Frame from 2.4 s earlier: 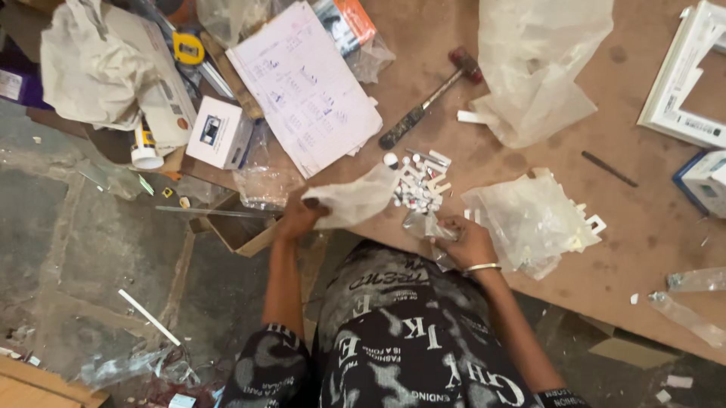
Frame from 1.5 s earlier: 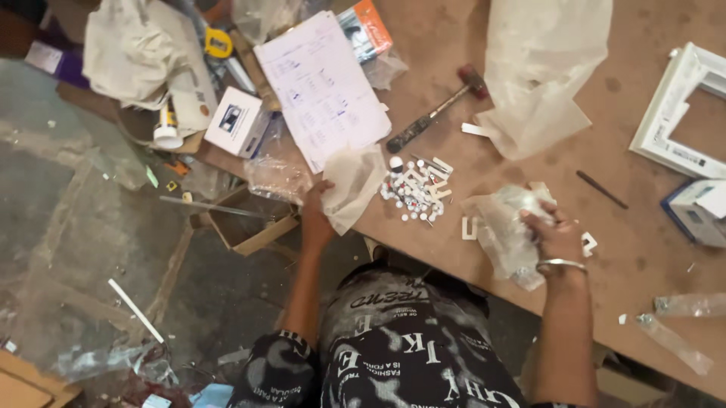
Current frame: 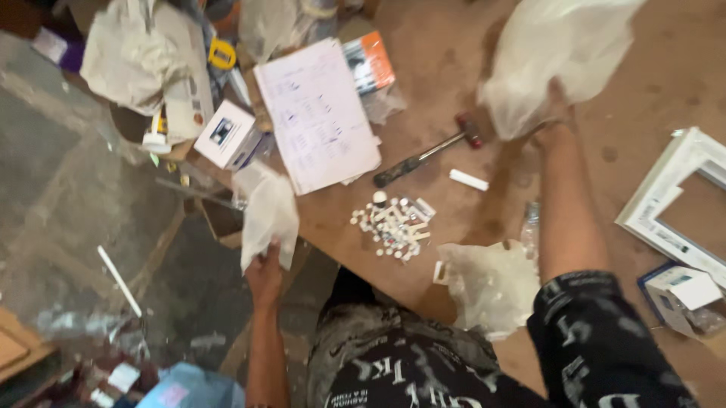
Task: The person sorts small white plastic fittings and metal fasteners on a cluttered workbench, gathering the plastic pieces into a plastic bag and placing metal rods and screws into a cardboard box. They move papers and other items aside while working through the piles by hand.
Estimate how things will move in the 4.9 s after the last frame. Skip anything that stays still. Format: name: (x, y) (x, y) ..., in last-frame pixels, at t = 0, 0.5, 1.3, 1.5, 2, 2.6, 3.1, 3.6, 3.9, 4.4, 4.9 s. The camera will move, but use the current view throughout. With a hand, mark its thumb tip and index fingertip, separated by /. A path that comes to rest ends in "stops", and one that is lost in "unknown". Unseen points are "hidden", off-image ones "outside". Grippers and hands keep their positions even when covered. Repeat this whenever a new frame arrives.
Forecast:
small translucent plastic bag: (268, 213) (332, 180) (385, 203) (339, 171) (282, 218) (295, 214) (295, 217) (288, 227) (299, 228) (307, 231) (288, 223)
large translucent plastic bag: (552, 57) (441, 97) stops
left hand: (277, 244)/(280, 257) (293, 216)/(298, 185) (338, 202)/(355, 192) (296, 193)/(308, 167) (251, 238)/(243, 210) (251, 218)/(260, 193) (262, 219)/(263, 196) (250, 233)/(253, 206) (276, 233)/(273, 205) (285, 229)/(274, 223) (343, 207)/(344, 203)
right hand: (536, 71)/(544, 69) (391, 109)/(418, 90) (417, 229)/(442, 203) (392, 256)/(398, 237) (376, 240)/(376, 231) (330, 248)/(331, 222) (370, 226)/(367, 207) (366, 231)/(368, 218) (374, 220)/(377, 208) (391, 214)/(391, 208) (397, 212)/(387, 208)

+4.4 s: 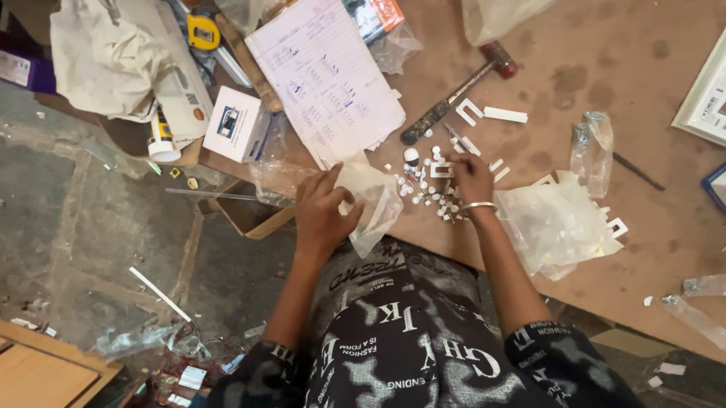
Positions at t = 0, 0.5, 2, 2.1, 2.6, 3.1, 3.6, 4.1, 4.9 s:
small translucent plastic bag: (370, 201) (341, 191) stops
handful of small white caps: (431, 193) (431, 193) (431, 193) (431, 193) (431, 193) (431, 193) (489, 229) (471, 229) (491, 209)
left hand: (359, 203)/(347, 199) (404, 167)/(405, 163) (449, 166)/(462, 156) (453, 171)/(466, 165) (456, 171)/(464, 164) (442, 181)/(446, 192) (427, 212)/(431, 203) (433, 212)/(431, 208) (408, 179)/(406, 193)
right hand: (458, 163)/(455, 157) (464, 160)/(450, 158) (512, 175)/(505, 183) (501, 181)/(496, 174) (451, 195)/(456, 188) (469, 217)/(472, 208) (493, 211)/(480, 218) (456, 223)/(463, 217) (485, 198)/(493, 194)

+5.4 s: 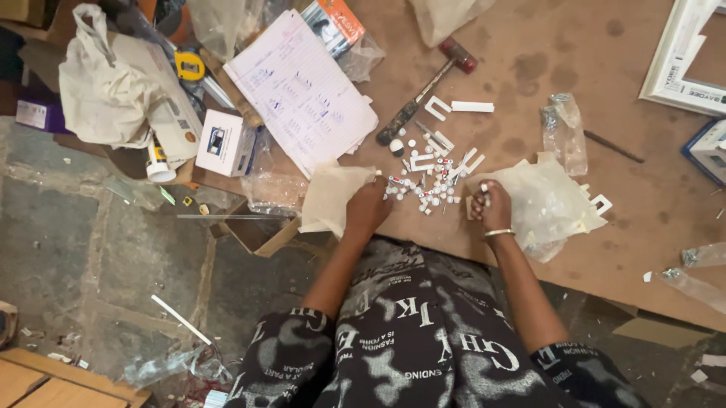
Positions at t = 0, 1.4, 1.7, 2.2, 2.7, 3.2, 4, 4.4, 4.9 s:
handful of small white caps: (484, 194) (433, 190) (419, 199) (398, 212) hidden hidden (430, 206) (412, 220) (359, 199)
left hand: (390, 198)/(383, 186) (364, 179)/(371, 183) (374, 185)/(376, 177) (370, 183)/(368, 177) (362, 176)/(366, 179) (370, 177)/(367, 174) (384, 194)/(382, 191) (409, 224)/(412, 206) (316, 193)/(305, 179)
right hand: (488, 181)/(477, 186) (434, 183)/(429, 185) (423, 192)/(418, 198) (392, 204)/(399, 208) (397, 178)/(399, 184) (383, 192)/(391, 181) (446, 183)/(435, 195) (413, 194)/(395, 190) (364, 177)/(351, 183)

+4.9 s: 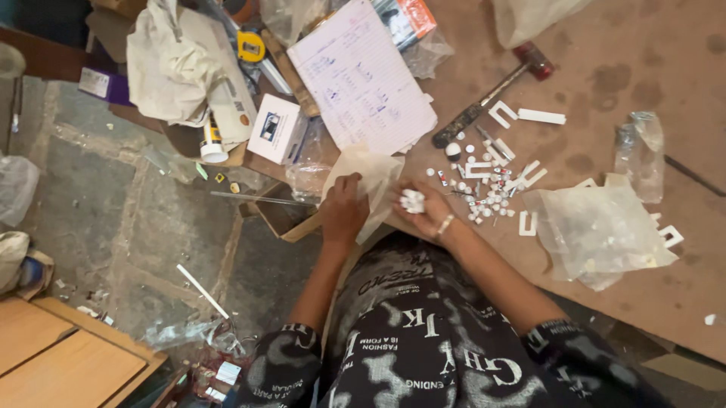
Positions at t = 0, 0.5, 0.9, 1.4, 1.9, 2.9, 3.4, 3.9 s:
small translucent plastic bag: (369, 181) (355, 183) (372, 170) (387, 184) stops
handful of small white caps: (412, 202) (347, 184) hidden hidden hidden hidden hidden hidden
left hand: (368, 191)/(359, 176) (325, 181)/(319, 172) (387, 184)/(379, 156) (476, 222)/(482, 210) (469, 227)/(471, 211) (479, 222)/(471, 213) (451, 198)/(448, 191) (456, 215)/(461, 196)
right hand: (414, 178)/(400, 183) (383, 187)/(374, 176) (486, 228)/(489, 215) (509, 213)/(514, 205) (504, 216)/(508, 211) (521, 207)/(522, 203) (548, 198)/(547, 195) (484, 200)/(487, 181)

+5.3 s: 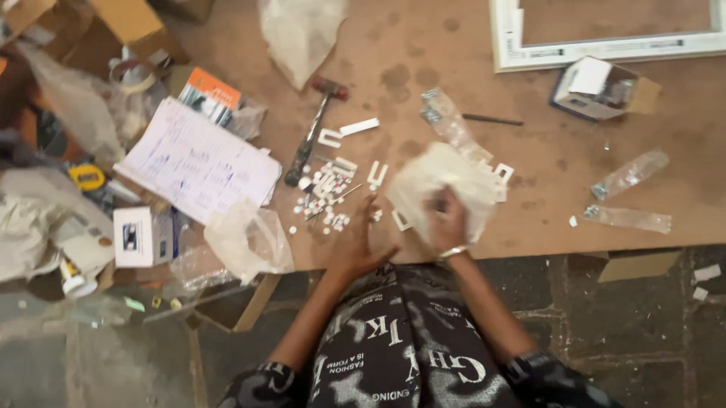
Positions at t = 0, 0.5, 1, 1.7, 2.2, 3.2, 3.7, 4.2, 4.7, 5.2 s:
medium translucent plastic bag: (440, 187) (392, 161) (411, 165) (405, 170) stops
clear bag of metal fasteners: (79, 108) (79, 108) (79, 108) (79, 108) (79, 108) (147, 15) (262, 79) (267, 87) (265, 83) (239, 80)
plastic bag full of white fittings: hidden hidden hidden hidden hidden (110, 108) (110, 108) (140, 124) (96, 84) (123, 112)
roll of masking tape: (136, 77) (136, 77) (136, 77) (136, 77) (136, 77) (136, 77) (136, 77) (161, 71) (53, 47) (80, 67)
left hand: (396, 248)/(370, 196) (370, 194)/(355, 173) (401, 201)/(381, 181) (343, 222)/(328, 197) (171, 156)/(122, 147) (204, 168)/(171, 147) (152, 126)/(124, 119) (154, 92)/(156, 90) (83, 93)/(46, 72) (91, 119)/(93, 97)
right hand: (423, 197)/(426, 191) (448, 227)/(449, 214) (488, 222)/(488, 213) (450, 178)/(450, 170) (281, 81)/(289, 72) (180, 11)/outside (267, 107)/(265, 84) (256, 117)/(258, 92) (247, 113)/(248, 87) (203, 129)/(194, 87)

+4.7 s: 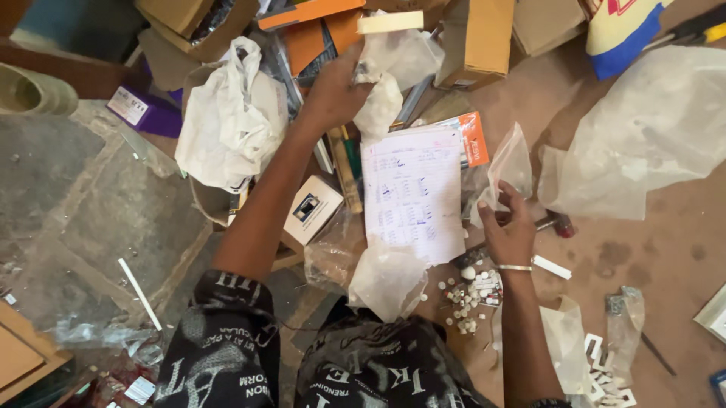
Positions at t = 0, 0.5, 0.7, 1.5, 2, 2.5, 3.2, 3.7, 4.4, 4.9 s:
clear bag of metal fasteners: (503, 176) (505, 179) (491, 190) stops
plastic bag full of white fittings: (391, 82) (393, 125) (421, 151) (524, 394) outside (533, 407) (511, 389) (517, 392) (513, 388) (500, 375)
roll of masking tape: (390, 23) (395, 59) (386, 78) (356, 144) stops
left hand: (376, 81)/(365, 39) (369, 116)/(380, 90) (391, 155)/(406, 123) outside/(513, 405) outside outside outside outside outside outside
right hand: (481, 205)/(499, 182) (458, 217)/(500, 195) (410, 205)/(441, 164) (576, 370)/(551, 332) outside (528, 406)/(518, 386) (477, 374)/(476, 354) (494, 365)/(489, 349) (490, 370)/(486, 359) (483, 358)/(488, 348)

